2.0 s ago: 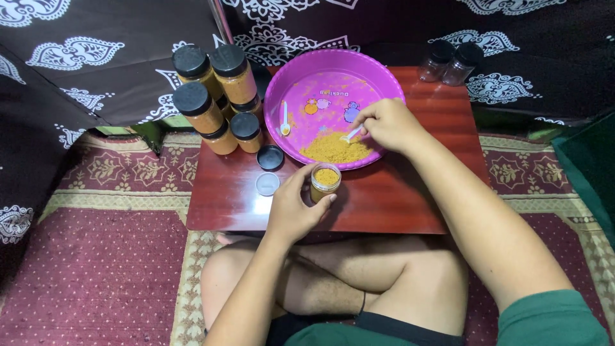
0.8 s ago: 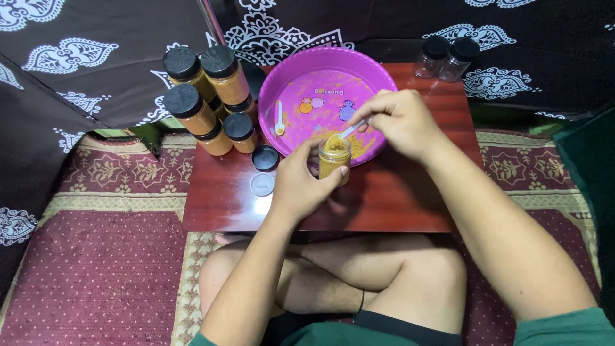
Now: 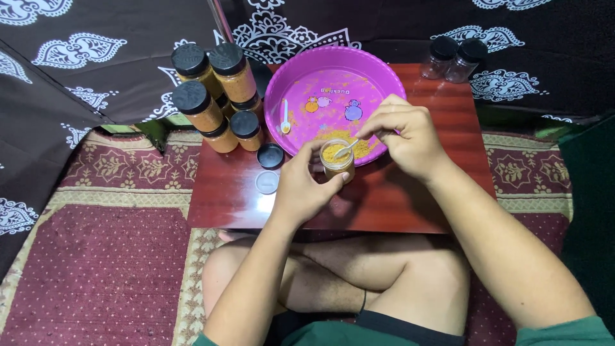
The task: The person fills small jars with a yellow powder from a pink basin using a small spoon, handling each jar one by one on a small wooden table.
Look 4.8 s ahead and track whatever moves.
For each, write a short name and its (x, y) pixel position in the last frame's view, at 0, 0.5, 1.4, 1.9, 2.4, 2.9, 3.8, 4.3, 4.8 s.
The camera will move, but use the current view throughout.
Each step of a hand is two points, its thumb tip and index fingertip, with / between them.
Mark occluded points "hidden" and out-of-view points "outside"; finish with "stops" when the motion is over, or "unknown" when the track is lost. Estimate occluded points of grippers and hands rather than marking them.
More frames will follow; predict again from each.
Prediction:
small open clear jar of yellow powder: (337, 161) (331, 159) (328, 162) (326, 159) (333, 192) stops
small white plastic spoon: (349, 147) (366, 111) (367, 118) (366, 119) (369, 114) (328, 141) (345, 126) (344, 127) (346, 132)
left hand: (346, 178)/(328, 144) (339, 177)/(329, 142) (330, 181)/(324, 145) (334, 176)/(321, 141) (336, 215)/(329, 178) (331, 211)/(324, 173) stops
right hand: (368, 124)/(361, 140) (392, 115)/(379, 108) (391, 124)/(380, 121) (389, 124)/(377, 121) (389, 119)/(378, 116) (346, 138)/(339, 143) (365, 124)/(358, 125) (366, 126)/(358, 128) (368, 129)/(357, 131)

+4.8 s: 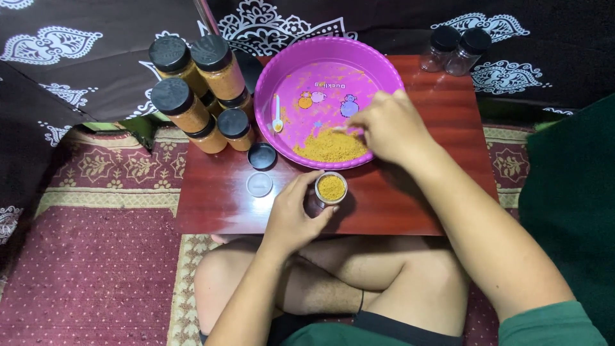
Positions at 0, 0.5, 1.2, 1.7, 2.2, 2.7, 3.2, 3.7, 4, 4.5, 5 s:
small white plastic spoon: (344, 129) (359, 131) (358, 142) (357, 137) (350, 125) (335, 122) (326, 125) (341, 127) (337, 140) (352, 130) (351, 133)
right hand: (367, 126)/(355, 128) (374, 134)/(373, 136) (366, 130)/(365, 133) (363, 129)/(365, 130) (367, 127)/(361, 129) (355, 128)/(349, 123) (351, 127)/(342, 127) (365, 126)/(353, 126) (365, 133)/(348, 135) (367, 124)/(355, 133) (364, 126)/(349, 135)

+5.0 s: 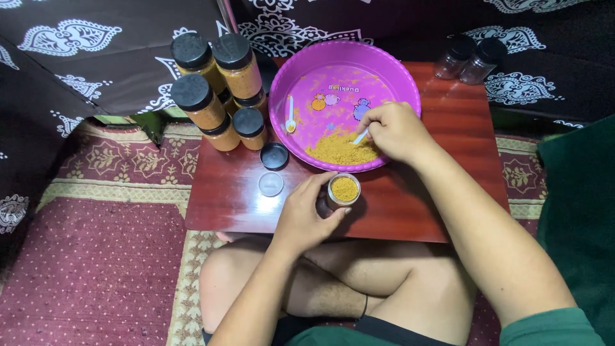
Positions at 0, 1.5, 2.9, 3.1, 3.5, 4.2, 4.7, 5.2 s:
small open clear jar of yellow powder: (343, 192) (337, 164) (337, 156) (338, 157) (338, 158) (345, 196) (340, 200) (341, 202)
small white plastic spoon: (362, 136) (364, 121) (353, 137) (357, 130) (374, 108) (375, 113) stops
left hand: (343, 215)/(338, 174) (347, 179)/(332, 142) (348, 169)/(330, 132) (350, 169)/(330, 133) (350, 176)/(332, 133) (347, 214)/(339, 179) (343, 216)/(340, 182) (340, 217)/(340, 186)
right hand: (376, 129)/(360, 138) (387, 110)/(364, 112) (376, 117)/(367, 131) (381, 117)/(371, 128) (400, 104)/(387, 108) (399, 116)/(382, 118) stops

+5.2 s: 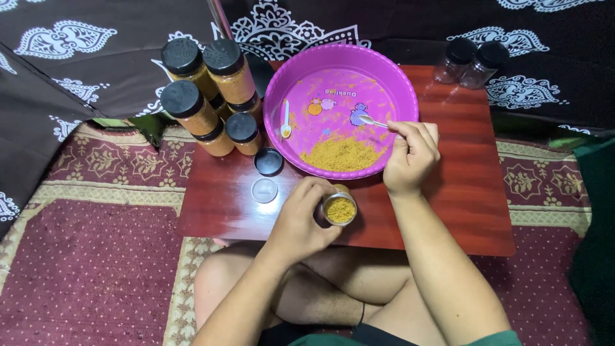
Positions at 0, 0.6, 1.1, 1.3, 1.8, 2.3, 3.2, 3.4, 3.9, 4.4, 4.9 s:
small open clear jar of yellow powder: (337, 210) (330, 207) (335, 209) (337, 207) (329, 204) (331, 199) stops
small white plastic spoon: (376, 122) (376, 123) (375, 123) (377, 122) (371, 130) (361, 147) (355, 140) (340, 136) (351, 133) (358, 134) (360, 138)
left hand: (337, 225)/(337, 195) (338, 225)/(330, 189) (342, 230)/(329, 194) (343, 229)/(331, 193) (337, 222)/(328, 183) (335, 219)/(330, 181) (336, 218)/(332, 178) stops
right hand: (400, 124)/(384, 127) (401, 124)/(385, 127) (400, 125)/(384, 126) (403, 124)/(386, 125) (393, 136)/(378, 131) (381, 153)/(371, 153) (382, 129)/(374, 133) (365, 131)/(357, 138) (372, 136)/(366, 133) (381, 136)/(371, 134) (383, 142)/(373, 142)

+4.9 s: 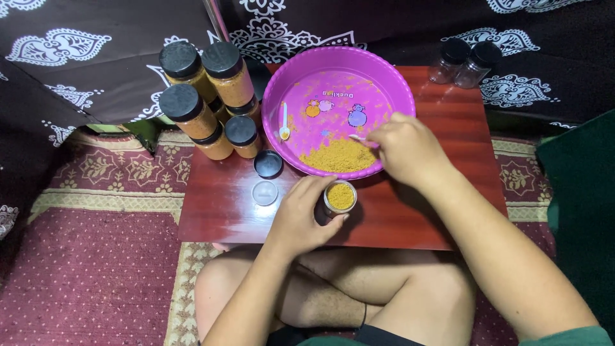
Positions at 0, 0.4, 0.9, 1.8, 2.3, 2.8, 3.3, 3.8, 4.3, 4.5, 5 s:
small white plastic spoon: (360, 139) (366, 136) (376, 143) (369, 143) (372, 137) (359, 164) (353, 182) (347, 184) (346, 185) (363, 152) (370, 133)
right hand: (383, 142)/(373, 143) (386, 137)/(379, 139) (399, 136)/(389, 140) (384, 135)/(367, 145) (390, 131)/(372, 133) (385, 156)/(361, 157) (373, 171)/(359, 182) (374, 163)/(361, 178) (372, 164)/(357, 180) (393, 141)/(378, 152) (395, 129)/(379, 138)

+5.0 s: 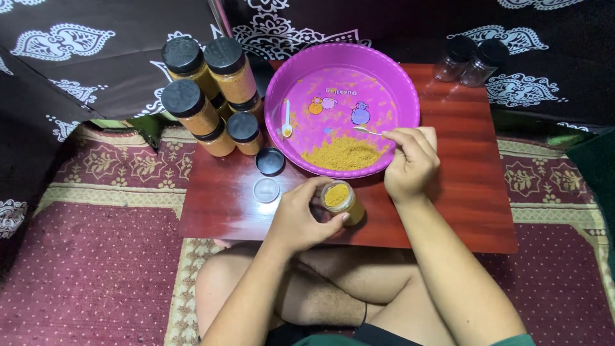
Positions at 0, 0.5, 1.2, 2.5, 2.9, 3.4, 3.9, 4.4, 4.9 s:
small open clear jar of yellow powder: (341, 203) (339, 202) (331, 203) (326, 201) (308, 186) (317, 181) (327, 193) stops
small white plastic spoon: (370, 132) (372, 131) (371, 129) (376, 129) (372, 129) (358, 136) (331, 140) (344, 136) (351, 142)
left hand: (346, 220)/(335, 184) (345, 220)/(333, 184) (337, 221)/(336, 182) (332, 218)/(327, 173) (308, 202)/(296, 151) (323, 203)/(315, 161) (333, 210)/(324, 175) stops
right hand: (395, 128)/(379, 137) (397, 129)/(381, 136) (397, 128)/(381, 136) (400, 131)/(386, 133) (394, 138)/(382, 134) (382, 139)/(369, 139) (355, 139)/(347, 137) (369, 124)/(360, 131) (377, 132)/(369, 135)

